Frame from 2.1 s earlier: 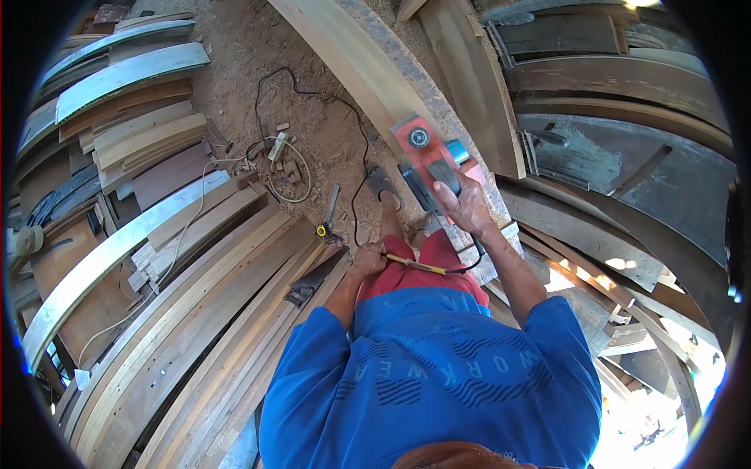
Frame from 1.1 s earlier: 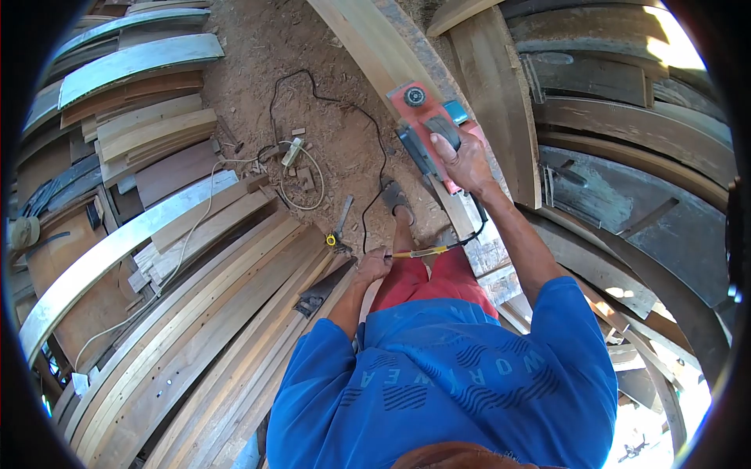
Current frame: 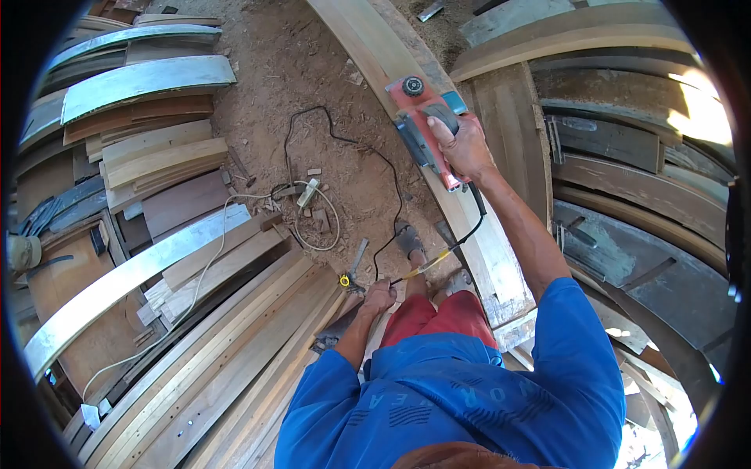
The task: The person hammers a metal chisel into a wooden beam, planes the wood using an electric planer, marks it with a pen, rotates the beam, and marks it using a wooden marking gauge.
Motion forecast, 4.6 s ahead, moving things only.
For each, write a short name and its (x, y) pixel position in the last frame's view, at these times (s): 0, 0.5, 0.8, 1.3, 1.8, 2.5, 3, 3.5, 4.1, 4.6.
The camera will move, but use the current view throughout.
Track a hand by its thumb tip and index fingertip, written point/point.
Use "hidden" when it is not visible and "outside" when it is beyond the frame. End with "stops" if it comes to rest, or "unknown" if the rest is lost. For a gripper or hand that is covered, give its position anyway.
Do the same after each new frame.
red electric planer: (428, 127) (402, 90) (390, 70) (365, 37) outside outside outside outside outside outside
black power cord with yellow tape: (429, 264) (411, 241) (395, 225) (348, 183) (315, 133) (332, 118) (313, 80) (307, 67) (297, 49) (286, 32)
left hand: (393, 291)/(389, 286) (365, 275)/(361, 272) (345, 268)/(341, 266) (261, 221)/(259, 221) (222, 177)/(218, 177) (265, 158)/(263, 158) (248, 117)/(248, 117) (245, 107)/(246, 107) (240, 88)/(240, 87) (232, 68)/(232, 69)
right hand: (430, 119)/(440, 133) (404, 77)/(416, 95) (386, 54)/(401, 77) (359, 22)/(376, 42) outside outside outside outside outside outside

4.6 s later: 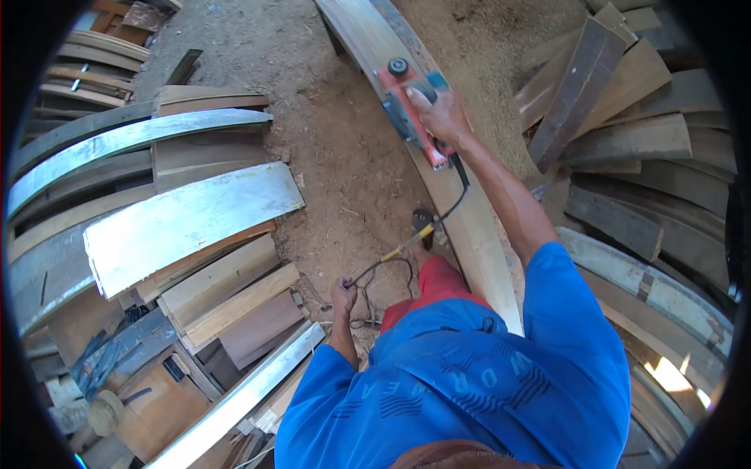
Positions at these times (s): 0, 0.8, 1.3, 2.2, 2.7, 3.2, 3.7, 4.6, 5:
red electric planer: (413, 107) (376, 47) (347, 4) outside outside outside (507, 201) (413, 402) (412, 422)
black power cord with yellow tape: (408, 243) (384, 199) (375, 154) (344, 103) (331, 67) (399, 259) stops
left hand: (352, 283)/(349, 280) (324, 239)/(322, 235) (318, 178)/(316, 176) (302, 137)/(301, 140) (299, 115)/(296, 118) (302, 31)/(288, 17) (379, 110)/(399, 85) (462, 289)/(494, 289) (487, 354)/(506, 362)
right hand: (406, 91)/(422, 106) (364, 30)/(385, 48) outside/(355, 6) outside outside outside (542, 221)/(529, 210) (420, 414)/(416, 410) (411, 433)/(407, 429)

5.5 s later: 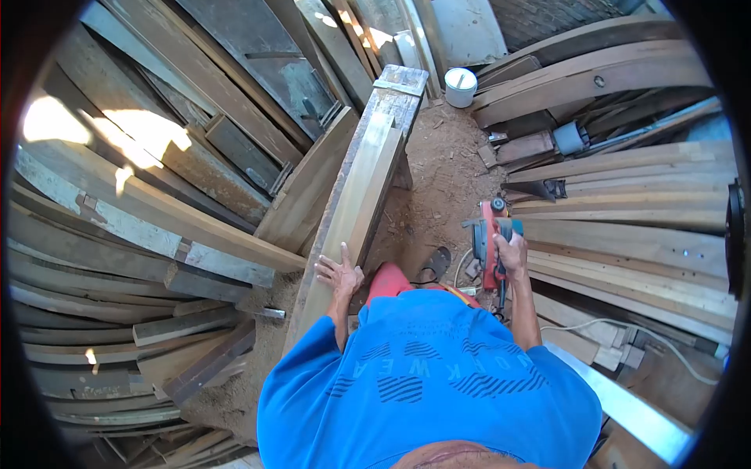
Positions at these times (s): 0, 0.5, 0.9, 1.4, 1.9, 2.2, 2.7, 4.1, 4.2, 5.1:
red electric planer: (494, 243) (458, 161) (426, 114) (395, 67) (384, 86) (399, 107) (389, 134) (358, 228) (356, 236) (335, 297)
black power cord with yellow tape: (461, 295) (461, 295) (461, 295) (461, 295) (461, 295) hidden hidden (421, 173) (419, 179) (402, 232)
left hand: (359, 270)/(341, 244) (366, 250)/(334, 232) (365, 250)/(332, 230) (380, 209)/(342, 213) (450, 130)/(429, 138) (461, 135)/(450, 146) (437, 97)/(423, 104) (454, 177)/(453, 182) (454, 179)/(453, 184) (455, 214)/(456, 218)
right hand: (495, 236)/(497, 227) (459, 157)/(456, 153) (429, 110)/(430, 112) (392, 63)/(401, 67) (386, 81)/(395, 84) (407, 94)/(408, 98) (397, 122)/(396, 123) (357, 229)/(355, 228) (355, 236)/(354, 235) (332, 303)/(332, 297)

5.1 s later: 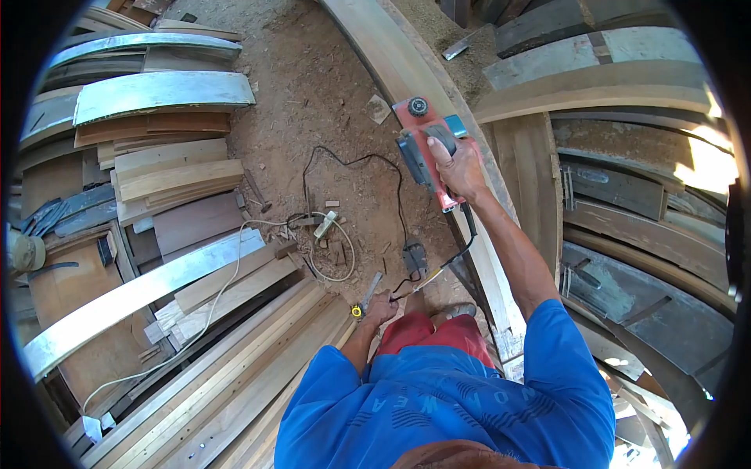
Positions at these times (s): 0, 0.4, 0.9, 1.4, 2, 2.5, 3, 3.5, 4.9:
red electric planer: (432, 149) (406, 111) (372, 59) (341, 7) outside outside outside outside outside
black power cord with yellow tape: (429, 278) (394, 240) (223, 89) (244, 14) (261, 5) outside outside outside outside
left hand: (395, 302)/(391, 298) (366, 283)/(362, 281) (246, 215)/(239, 218) (251, 173)/(243, 173) (268, 156)/(264, 157) (267, 121)/(265, 123) (256, 95)/(254, 98) (255, 85)/(254, 89) (243, 41)/(239, 46)
right hand: (430, 142)/(434, 143) (405, 97)/(413, 107) (368, 41)/(382, 63) outside/(347, 8) outside outside outside outside outside

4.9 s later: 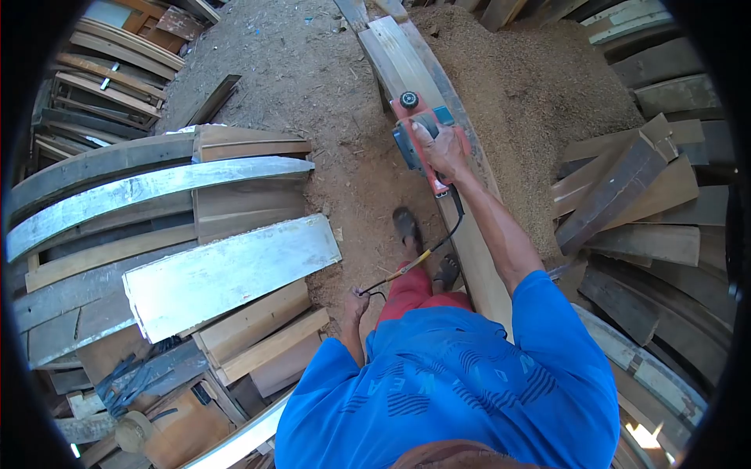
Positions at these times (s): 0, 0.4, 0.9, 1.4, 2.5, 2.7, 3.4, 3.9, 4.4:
red electric planer: (425, 141) (407, 105) (390, 69) (377, 49) (524, 237) (524, 316) (459, 414) (421, 415) (406, 419)
black power cord with yellow tape: (410, 266) (401, 241) (388, 208) (384, 188) (408, 307) stops
left hand: (368, 292)/(364, 295) (359, 258)/(353, 261) (346, 229)/(341, 232) (348, 220)/(343, 224) (425, 149)/(436, 122) (441, 205)/(460, 181) (452, 321)/(481, 313) (479, 357)/(501, 366) (491, 389)/(509, 397)
right hand: (414, 125)/(425, 134) (392, 87)/(408, 99) (373, 49)/(389, 61) (364, 35)/(370, 34) (552, 238)/(538, 234) (550, 335)/(541, 324) (477, 437)/(468, 428) (432, 439)/(429, 431) (413, 443)/(411, 435)

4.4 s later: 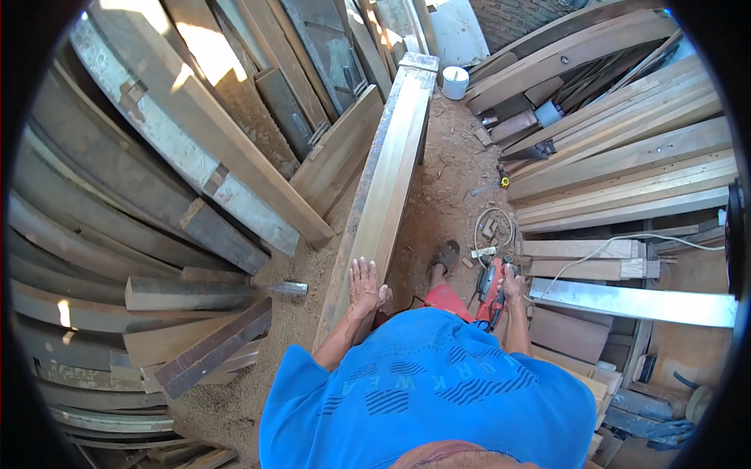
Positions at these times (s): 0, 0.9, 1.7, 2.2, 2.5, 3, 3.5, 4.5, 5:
red electric planer: (495, 291) (498, 180) (490, 161) (474, 158) (473, 161) stops
left hand: (384, 288)/(371, 261) (414, 189)/(397, 168) (422, 127)/(412, 101) (419, 129)/(410, 103) (423, 127)/(407, 106) (420, 130)/(403, 108) (419, 129)/(411, 105) (413, 123)/(397, 108) (420, 129)/(411, 103)
right hand: (508, 264)/(503, 275) (497, 151)/(497, 160) (486, 147)/(493, 144) (474, 155)/(475, 148) (478, 160)/(475, 159) (478, 198)/(477, 200) (497, 253)/(495, 256) (510, 238)/(511, 242) (494, 157)/(491, 158)

